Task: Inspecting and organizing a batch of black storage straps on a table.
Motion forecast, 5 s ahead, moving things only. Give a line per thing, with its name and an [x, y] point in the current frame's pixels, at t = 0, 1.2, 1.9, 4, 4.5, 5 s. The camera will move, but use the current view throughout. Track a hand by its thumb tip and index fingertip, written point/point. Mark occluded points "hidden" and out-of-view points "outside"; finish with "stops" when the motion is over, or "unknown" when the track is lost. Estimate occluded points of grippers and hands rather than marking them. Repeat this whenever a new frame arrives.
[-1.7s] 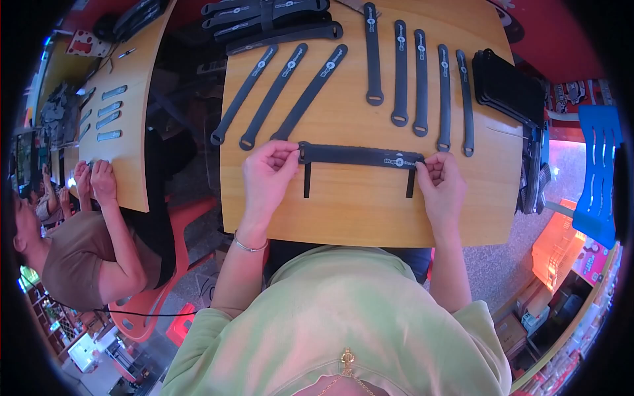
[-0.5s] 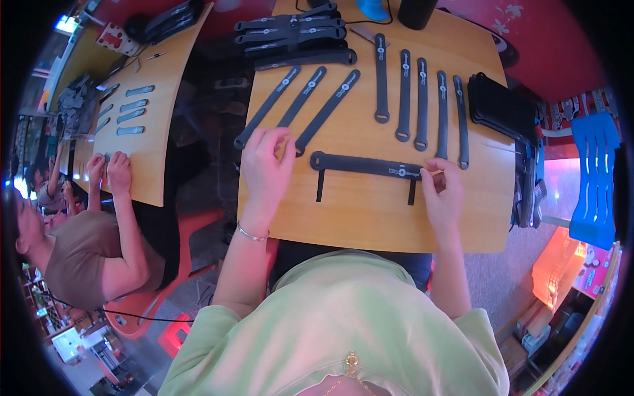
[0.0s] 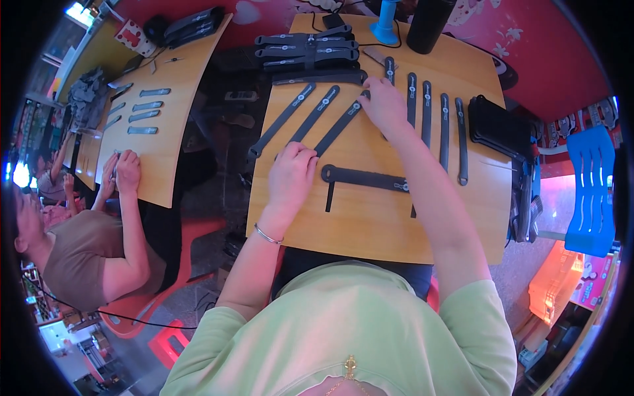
black strap with white logo: [340, 125] [376, 190] stops
left hand: [317, 158]/[314, 154] [326, 184]/[329, 174] [324, 177]/[323, 174] stops
right hand: [367, 95]/[370, 83] [433, 198]/[430, 187] [431, 193]/[434, 189] [426, 193]/[434, 192] stops

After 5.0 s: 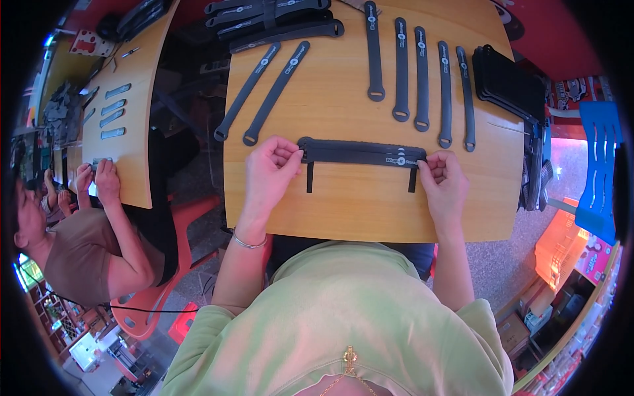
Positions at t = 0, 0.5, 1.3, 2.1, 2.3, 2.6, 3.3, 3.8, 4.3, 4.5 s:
black strap with white logo: [275, 92] [275, 92] [321, 117] [362, 173] [362, 171] [361, 166] stops
left hand: [302, 151]/[299, 150] [282, 146]/[272, 135] [281, 144]/[280, 138] [299, 168]/[303, 159] [299, 163]/[301, 154] [301, 158]/[300, 152] stops
right hand: [424, 161]/[432, 159] [430, 158]/[438, 153] [333, 99]/[350, 57] [430, 179]/[427, 166] [430, 180]/[432, 165] [429, 173]/[430, 164] [429, 169]/[434, 163] [428, 168]/[433, 162] stops

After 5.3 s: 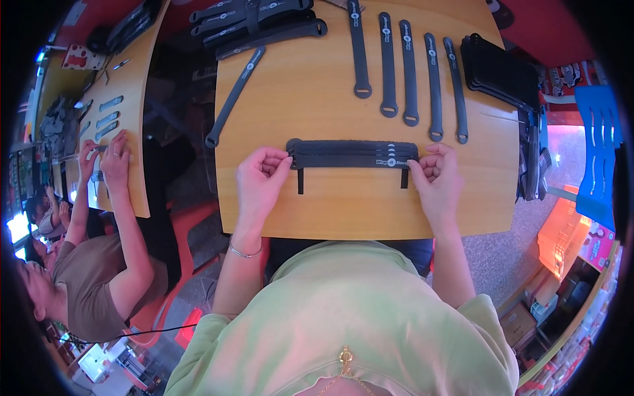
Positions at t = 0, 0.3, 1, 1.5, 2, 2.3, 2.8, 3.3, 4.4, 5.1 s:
black strap with white logo: [233, 96] [233, 96] [233, 96] [235, 96] [226, 138] [352, 187] [357, 180] [354, 169] stops
left hand: [291, 157]/[288, 155] [291, 157]/[287, 156] [289, 156]/[285, 156] [218, 132]/[211, 132] [210, 184]/[206, 179] [281, 207]/[279, 200] [297, 187]/[307, 180] [291, 171]/[292, 163] [291, 164]/[290, 162] [292, 164]/[290, 161]
right hand: [415, 161]/[432, 146] [413, 160]/[431, 146] [413, 157]/[432, 143] [424, 154]/[435, 145] [374, 171]/[387, 126] [390, 174]/[389, 131] [423, 177]/[420, 168] [425, 171]/[424, 161] [422, 167]/[423, 161] [419, 167]/[427, 156]

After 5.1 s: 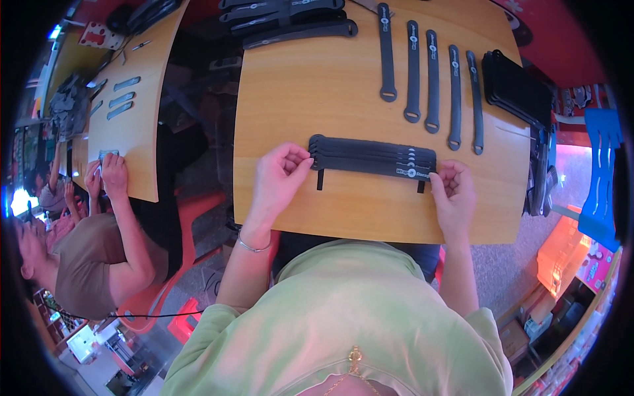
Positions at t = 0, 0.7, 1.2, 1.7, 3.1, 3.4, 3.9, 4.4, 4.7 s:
black strap with white logo: [386, 51] [386, 51] [386, 51] [386, 51] [386, 51] [386, 51] [374, 48] stops

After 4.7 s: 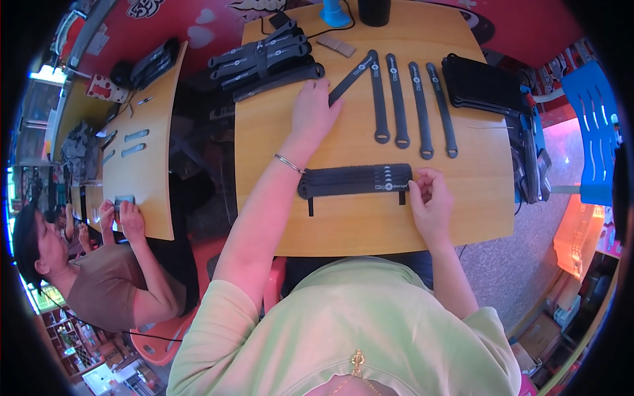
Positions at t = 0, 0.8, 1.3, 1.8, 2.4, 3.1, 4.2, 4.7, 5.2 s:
black strap with white logo: [344, 85] [345, 79] [344, 90] [346, 87] [317, 107] [249, 115] [166, 89] [171, 126] [158, 152]
black strap with white logo: [378, 97] [378, 97] [378, 97] [370, 79] [351, 102] [348, 119] [263, 156] [273, 123] [290, 147]
black strap with white logo: [398, 101] [398, 101] [398, 101] [390, 118] [375, 101] [375, 103] hidden [326, 97] [497, 115]
black strap with white logo: [422, 110] [422, 110] [422, 110] [401, 72] [401, 88] [402, 77] [410, 110] stops
left hand: [338, 100]/[329, 82] [339, 92]/[334, 86] [333, 99]/[333, 94] [329, 104]/[333, 96] [328, 128]/[329, 120] [264, 133]/[277, 117] [147, 91]/[169, 49] [152, 126]/[163, 88] [122, 160]/[120, 131]
right hand: [416, 180]/[422, 170] [363, 105]/[374, 79] [368, 101]/[376, 78] [358, 78]/[357, 62] [393, 108]/[380, 95] [405, 101]/[391, 88] [345, 105]/[344, 103] [321, 102]/[311, 103] [499, 105]/[484, 88]

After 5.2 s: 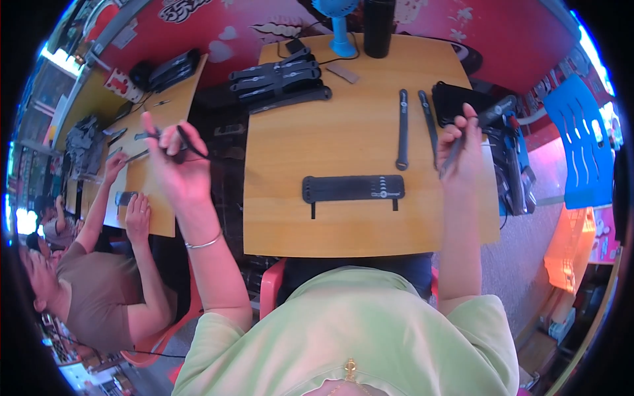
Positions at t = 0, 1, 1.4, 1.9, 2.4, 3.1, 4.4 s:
black strap with white logo: [185, 139] [248, 119] [190, 134] [229, 125] [375, 219] [359, 210] [355, 200]
black strap with white logo: [306, 144] [340, 192] [463, 217] [459, 195] [451, 189] stops
black strap with white logo: [474, 125] [489, 194] stops
left hand: [152, 137]/[155, 112] [229, 131]/[270, 107] [163, 141]/[188, 157] [231, 157]/[246, 148] [334, 228]/[342, 219] [316, 215]/[323, 207] [309, 200]/[305, 200]
right hand: [476, 117]/[463, 105] [333, 190]/[314, 185] [465, 197]/[449, 201] [462, 175]/[477, 159] [401, 226]/[397, 168] [410, 208]/[403, 202] [411, 197]/[416, 188]

